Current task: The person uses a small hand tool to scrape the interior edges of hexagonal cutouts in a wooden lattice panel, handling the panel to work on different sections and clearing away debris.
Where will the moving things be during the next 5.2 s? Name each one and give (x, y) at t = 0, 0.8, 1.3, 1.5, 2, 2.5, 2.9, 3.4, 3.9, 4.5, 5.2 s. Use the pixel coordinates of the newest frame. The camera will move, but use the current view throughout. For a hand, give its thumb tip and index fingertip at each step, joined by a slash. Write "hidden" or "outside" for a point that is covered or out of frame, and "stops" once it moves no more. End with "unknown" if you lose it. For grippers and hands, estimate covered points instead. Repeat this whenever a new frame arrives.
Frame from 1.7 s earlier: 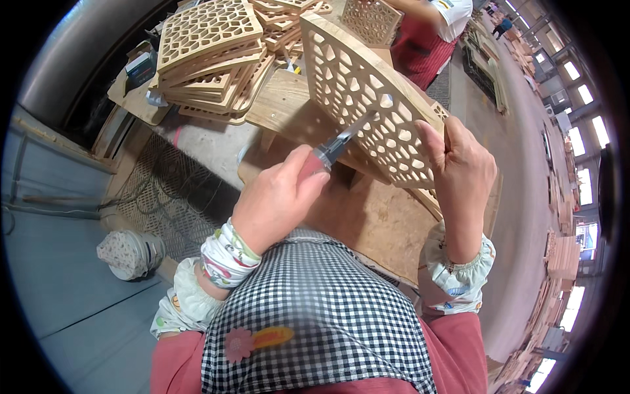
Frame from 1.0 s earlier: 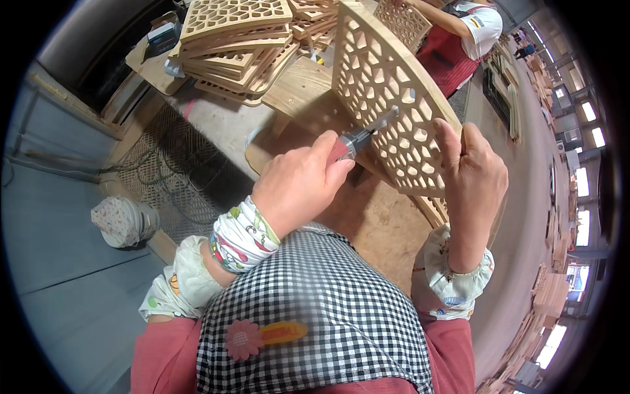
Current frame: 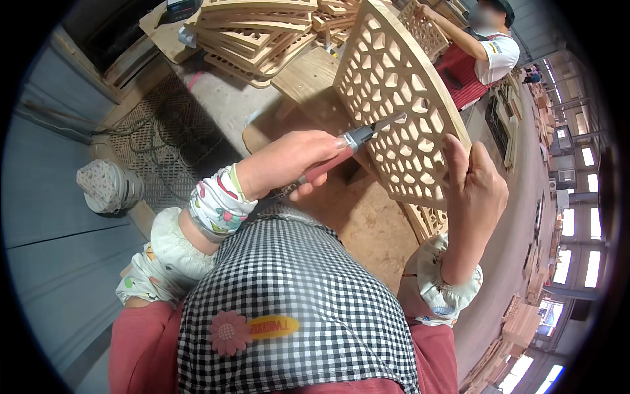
red-handled scraping knife: (345, 146) (347, 144) (338, 152) (341, 160) (345, 162) (363, 148) (359, 153) (340, 156) (354, 145) (370, 134) (345, 152)
left hand: (340, 143)/(335, 163) (339, 140)/(334, 151) (329, 155)/(326, 174) (325, 164)/(327, 182) (327, 166)/(328, 185) (347, 149)/(348, 162) (347, 150)/(343, 158) (325, 175)/(329, 140) (334, 176)/(333, 137) (353, 162)/(350, 121) (335, 172)/(329, 164)
right hand: (452, 137)/(465, 167) (445, 143)/(466, 174) (448, 141)/(470, 174) (446, 139)/(468, 172) (448, 138)/(463, 168) (447, 145)/(463, 175) (434, 145)/(460, 178) (443, 137)/(460, 172) (440, 135)/(455, 166) (442, 134)/(455, 165) (445, 137)/(457, 169)

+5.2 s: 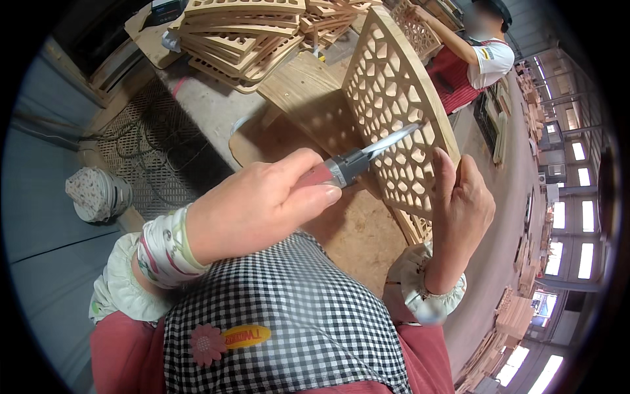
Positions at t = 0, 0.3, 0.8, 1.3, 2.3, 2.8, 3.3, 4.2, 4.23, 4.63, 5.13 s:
wooden lattice panel with hexagonal cutouts: (398, 116) (395, 116) (392, 112) (391, 113) (396, 116) (398, 116) (398, 114) (410, 118) (412, 116) (417, 106) (370, 92)
red-handled scraping knife: (337, 171) (349, 176) (361, 169) (362, 166) (344, 136) (357, 134) (354, 137) (294, 170) (295, 171) (279, 139) (282, 123)
left hand: (326, 195)/(319, 183) (333, 183)/(332, 202) (346, 168)/(349, 187) (347, 167)/(349, 180) (332, 157)/(326, 129) (345, 154)/(339, 131) (343, 155)/(336, 133) (285, 192)/(293, 170) (284, 193)/(292, 171) (272, 173)/(271, 126) (281, 148)/(271, 114)
right hand: (441, 152)/(452, 183) (437, 156)/(455, 190) (427, 163)/(454, 195) (428, 160)/(454, 193) (440, 154)/(458, 188) (435, 156)/(459, 190) (435, 155)/(458, 189) (438, 180)/(450, 173) (440, 178)/(449, 170) (459, 118)/(475, 108) (377, 54)/(407, 67)

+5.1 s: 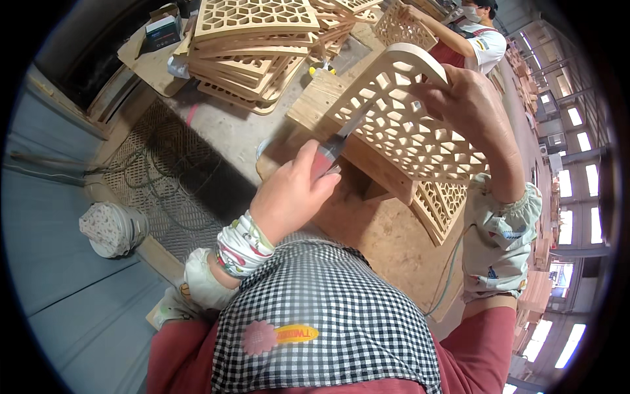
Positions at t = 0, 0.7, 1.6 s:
wooden lattice panel with hexagonal cutouts: (411, 123) (414, 119) (465, 125)
red-handled scraping knife: (329, 154) (346, 138) (299, 210)
left hand: (332, 180)/(314, 145) (345, 161)/(329, 143) (303, 223)/(295, 217)
right hand: (418, 89)/(440, 97) (419, 86)/(435, 94) (495, 172)/(509, 152)

